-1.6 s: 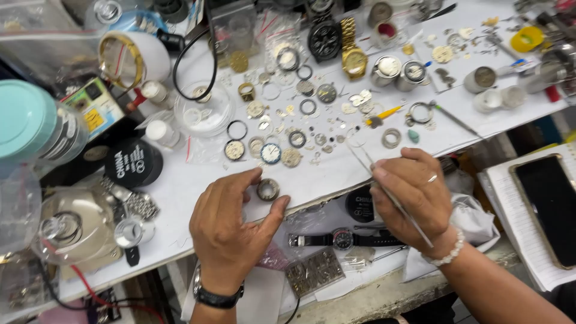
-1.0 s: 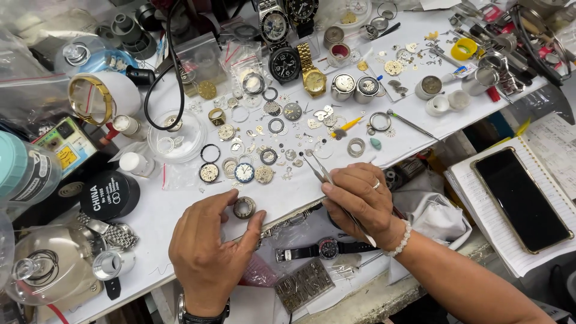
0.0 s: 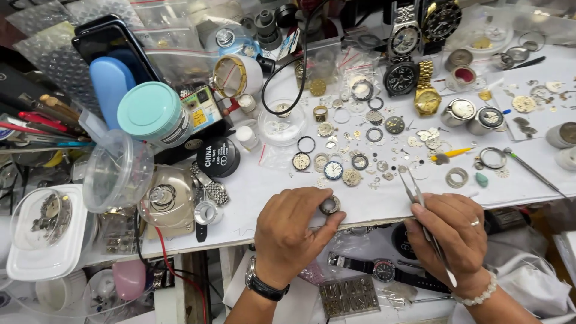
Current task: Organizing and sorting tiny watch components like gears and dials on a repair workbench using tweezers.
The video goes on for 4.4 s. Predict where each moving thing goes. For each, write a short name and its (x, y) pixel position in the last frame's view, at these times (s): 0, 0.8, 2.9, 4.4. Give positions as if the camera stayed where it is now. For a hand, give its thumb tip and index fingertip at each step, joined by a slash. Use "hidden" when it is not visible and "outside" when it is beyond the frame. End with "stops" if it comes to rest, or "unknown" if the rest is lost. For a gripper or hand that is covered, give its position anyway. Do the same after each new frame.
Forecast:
metal tweezers: (427, 227) (461, 239) outside outside
left hand: (341, 209)/(330, 195) (346, 215)/(322, 189) (367, 272)/(359, 259) (352, 206)/(331, 196)
right hand: (411, 218)/(418, 210) (438, 230)/(439, 212) (503, 264)/(528, 243) (373, 227)/(374, 222)

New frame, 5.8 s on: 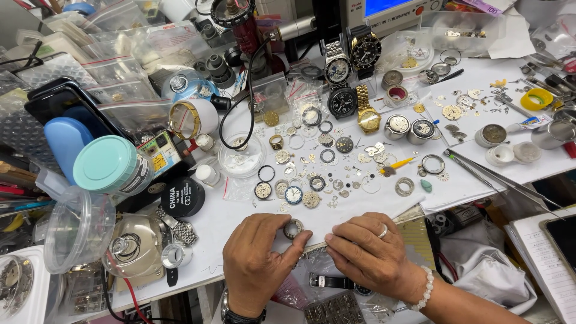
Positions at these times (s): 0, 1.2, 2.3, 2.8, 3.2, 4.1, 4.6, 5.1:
left hand: (307, 227)/(287, 222) (313, 233)/(289, 221) (305, 232)/(293, 217) (304, 242)/(285, 218) (303, 241)/(291, 217) (285, 204)/(290, 171) (286, 203)/(298, 169) (299, 205)/(291, 170)

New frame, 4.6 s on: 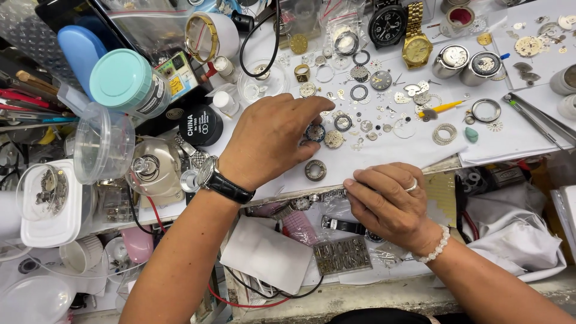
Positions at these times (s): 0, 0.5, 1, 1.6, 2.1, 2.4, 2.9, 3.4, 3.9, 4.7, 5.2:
watch movement with blue-rimmed white dial: (315, 132) (315, 136) (277, 163) (277, 169) (279, 171) (280, 172) (269, 153) stops
left hand: (308, 145)/(325, 107) (322, 147)/(318, 104) (261, 171)/(274, 135) (260, 171)/(277, 154) (262, 172)/(277, 155) (264, 175)/(276, 151) (251, 154)/(268, 133) (255, 156)/(273, 140) (257, 157)/(275, 140) (258, 156)/(274, 137) (257, 154)/(273, 135)

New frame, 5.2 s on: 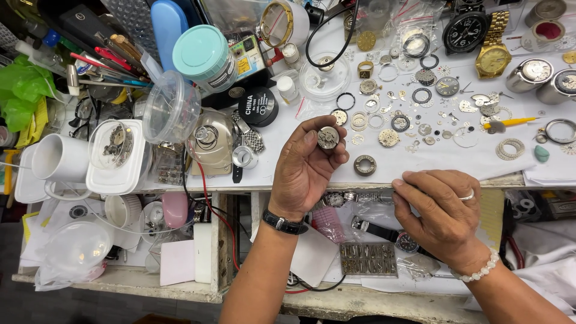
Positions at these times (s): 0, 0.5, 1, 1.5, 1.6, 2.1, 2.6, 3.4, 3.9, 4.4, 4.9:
watch movement with blue-rimmed white dial: (328, 138) (329, 137) (329, 137) (330, 138) (331, 138) (331, 138) (331, 139) (381, 161) (354, 159) (344, 206) (359, 209)
left hand: (314, 136)/(330, 121) (315, 135)/(332, 120) (315, 135)/(333, 121) (318, 137)/(333, 121) (318, 138)/(331, 122) (317, 138)/(333, 123) (318, 138)/(333, 123) (383, 167)/(372, 118) (352, 171)/(337, 126) (330, 205)/(349, 188) (350, 215)/(359, 194)
right hand: (399, 185)/(396, 184) (397, 184)/(395, 184) (397, 185)/(395, 183) (397, 183)/(396, 183) (398, 184)/(396, 184) (397, 185)/(396, 183) (398, 184)/(396, 184) (399, 188)/(398, 181) (399, 189)/(399, 184) (398, 184)/(396, 182) (384, 231)/(387, 212)

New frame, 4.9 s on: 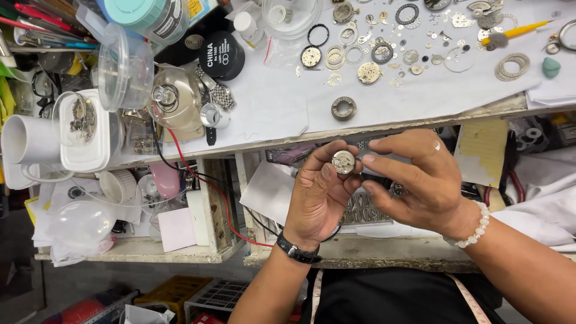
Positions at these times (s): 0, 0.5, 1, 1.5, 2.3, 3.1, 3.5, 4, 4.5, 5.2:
watch movement with blue-rimmed white dial: (343, 162) (349, 165) (354, 164) (355, 166) (354, 167) (358, 170) (356, 170) (355, 168) (344, 112) (341, 106)
left hand: (331, 169)/(343, 146) (338, 171)/(350, 147) (341, 171)/(352, 148) (342, 171)/(354, 149) (341, 179)/(345, 153) (353, 188)/(344, 163) (351, 186)/(346, 160) (349, 183)/(347, 157) (353, 123)/(321, 64) (358, 123)/(316, 52)
right hand: (368, 183)/(369, 161) (365, 195)/(363, 172) (365, 197)/(365, 176) (373, 186)/(372, 170) (363, 208)/(358, 184) (371, 191)/(375, 169) (370, 189)/(374, 169) (368, 186)/(371, 162) (389, 165)/(395, 144) (387, 162)/(391, 143)

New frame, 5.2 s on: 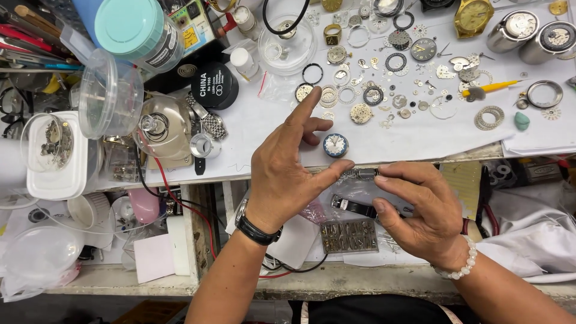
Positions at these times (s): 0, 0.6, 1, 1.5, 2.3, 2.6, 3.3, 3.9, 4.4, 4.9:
metal tweezers: hidden hidden outside outside outside hidden hidden hidden (377, 198) (366, 190)
watch movement with blue-rimmed white dial: (336, 145) (335, 145) (347, 144) (356, 140) stops
round metal movement holder ring: hidden hidden (331, 146) (335, 147) hidden hidden (309, 132) stops
left hand: (351, 161)/(314, 95) (341, 154)/(314, 98) (357, 154)/(332, 95) (375, 158)/(360, 97) (381, 163)/(352, 109) (361, 143)/(347, 115) (316, 212)/(323, 195) (332, 234)/(331, 218) (343, 223)/(325, 190) (338, 222)/(320, 198)
right hand: (377, 198)/(382, 181) (376, 199)/(380, 182) (391, 195)/(395, 180) (407, 185)/(414, 173) outside unknown

